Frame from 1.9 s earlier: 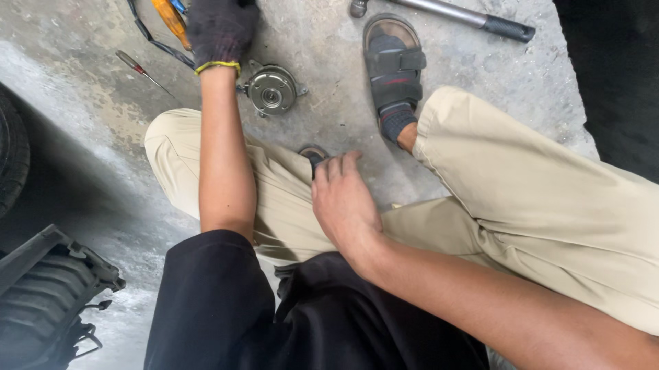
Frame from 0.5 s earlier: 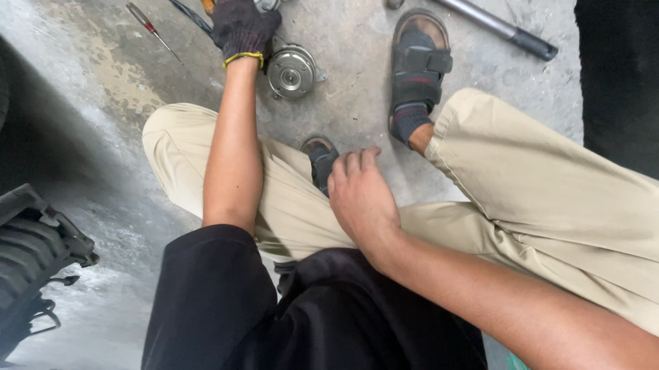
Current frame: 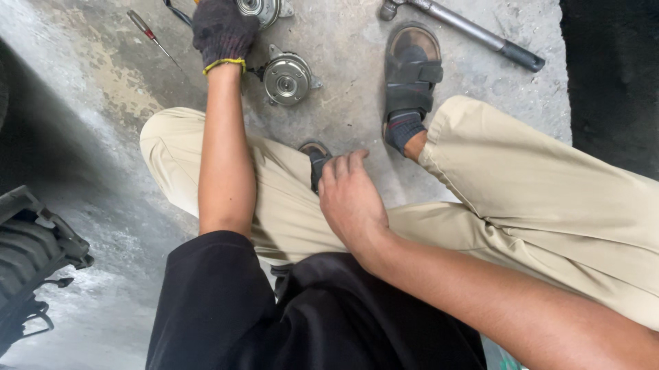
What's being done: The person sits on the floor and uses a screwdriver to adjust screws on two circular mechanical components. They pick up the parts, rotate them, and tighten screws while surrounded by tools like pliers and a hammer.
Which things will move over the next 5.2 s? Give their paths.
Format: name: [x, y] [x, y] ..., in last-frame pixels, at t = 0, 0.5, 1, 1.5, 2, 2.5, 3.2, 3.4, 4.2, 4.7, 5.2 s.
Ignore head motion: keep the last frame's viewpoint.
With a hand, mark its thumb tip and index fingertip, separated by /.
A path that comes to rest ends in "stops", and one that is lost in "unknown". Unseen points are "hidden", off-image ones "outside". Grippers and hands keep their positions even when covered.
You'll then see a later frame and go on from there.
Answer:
larger round metal motor with blue cable: [258, 7] [258, 7] [258, 7] [258, 7] [258, 7] outside outside outside [391, 5] [375, 11] [369, 15]
right hand: [341, 195]/[337, 169] [344, 208]/[341, 182] [380, 212]/[373, 162] [385, 179]/[371, 144] [353, 208]/[346, 169] [384, 182]/[376, 140] [385, 37]/outside [399, 19]/outside [411, 32]/[376, 6] [395, 4]/[363, 12] [403, 10]/[373, 20]

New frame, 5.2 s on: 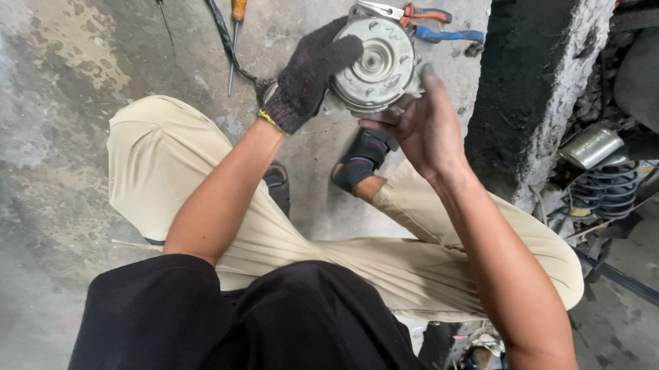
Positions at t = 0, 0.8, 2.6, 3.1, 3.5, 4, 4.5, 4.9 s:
larger round metal motor with blue cable: [373, 64] [342, 57] [310, 16] [305, 21] [305, 9] [311, 13] [316, 17] [316, 17]
left hand: [350, 52]/[361, 31] [310, 45]/[320, 4] unknown
right hand: [425, 73]/[383, 69] [358, 115]/[374, 79] [290, 35]/[297, 37] [250, 53]/[266, 36] [265, 15]/outside [317, 269]/[278, 246] [403, 257]/[367, 240] [482, 231]/[455, 214]

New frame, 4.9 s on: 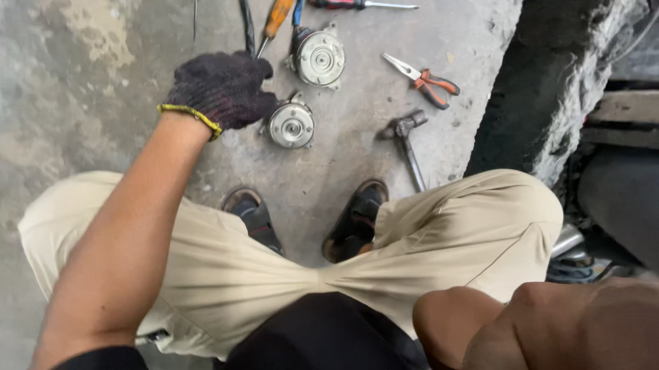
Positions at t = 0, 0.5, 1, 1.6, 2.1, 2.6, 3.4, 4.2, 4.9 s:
smaller round metal motor with black cable: [291, 125] [291, 125] [291, 125] [291, 125] [296, 119] [306, 114] [331, 81] [326, 83] [339, 96]
left hand: [271, 99]/[261, 72] [292, 95]/[284, 68] [300, 103]/[295, 79] [310, 120]/[311, 89] [303, 130]/[333, 106] [336, 151]/[323, 73] [337, 74]/[315, 35] [347, 101]/[324, 37] [356, 107]/[328, 51]
right hand: outside/[559, 355] outside outside [582, 78]/[570, 34] unknown

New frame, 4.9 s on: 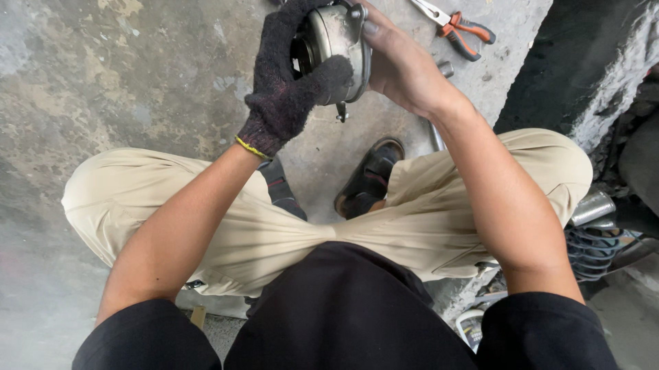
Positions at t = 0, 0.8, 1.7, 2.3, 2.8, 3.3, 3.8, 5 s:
smaller round metal motor with black cable: [335, 54] [351, 51] [379, 40] [378, 40] [380, 36] [362, 40] [357, 41] [353, 44]
left hand: [341, 70]/[314, 9] [339, 43]/[317, 11] [311, 47]/[322, 24] [297, 39]/[299, 32] [303, 27]/[312, 30] [343, 52]/[315, 6] [349, 55]/outside [345, 59]/[299, 3]
right hand: [373, 30]/outside [353, 61]/[349, 9] [415, 6]/[375, 18] [415, 12]/[378, 17] [419, 9]/[381, 11] [377, 41]/[375, 8] [367, 50]/outside [358, 60]/[373, 1]

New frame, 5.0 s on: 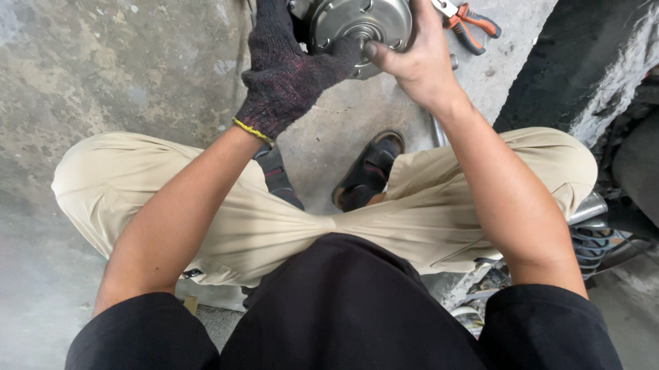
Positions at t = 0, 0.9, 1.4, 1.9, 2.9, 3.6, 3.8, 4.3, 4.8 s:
smaller round metal motor with black cable: [361, 34] [355, 32] [346, 44] [328, 69] [331, 59] stops
left hand: [354, 49]/outside [326, 26]/[318, 16] outside unknown
right hand: [367, 51]/outside [349, 36]/[357, 9] [339, 27]/[345, 13] [317, 49]/[334, 38] [355, 74]/[364, 51] [346, 120]/[340, 104] [343, 116]/[338, 106] [337, 115]/[335, 102] [357, 76]/[356, 69]

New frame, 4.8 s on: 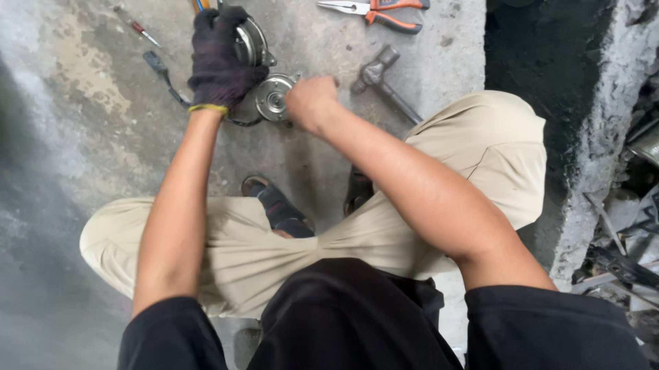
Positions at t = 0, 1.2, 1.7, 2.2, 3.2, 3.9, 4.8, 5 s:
larger round metal motor with blue cable: [243, 45] [197, 133] [25, 138] [112, 97] [122, 74] [134, 73] [126, 90] [139, 95]
orange-handled screwdriver: [199, 6] [199, 6] [199, 6] [211, 27] [249, 91] [254, 86] [256, 95] [262, 112]
left hand: [266, 70]/[241, 11] [208, 134]/[182, 101] [71, 156]/[28, 160] [127, 133]/[76, 114] [172, 110]/[59, 68] [183, 115]/[76, 66] [166, 110]/[91, 79] [170, 114]/[105, 88]
right hand: [299, 106]/[301, 98] [198, 166]/[170, 154] [249, 42]/[231, 28] unknown

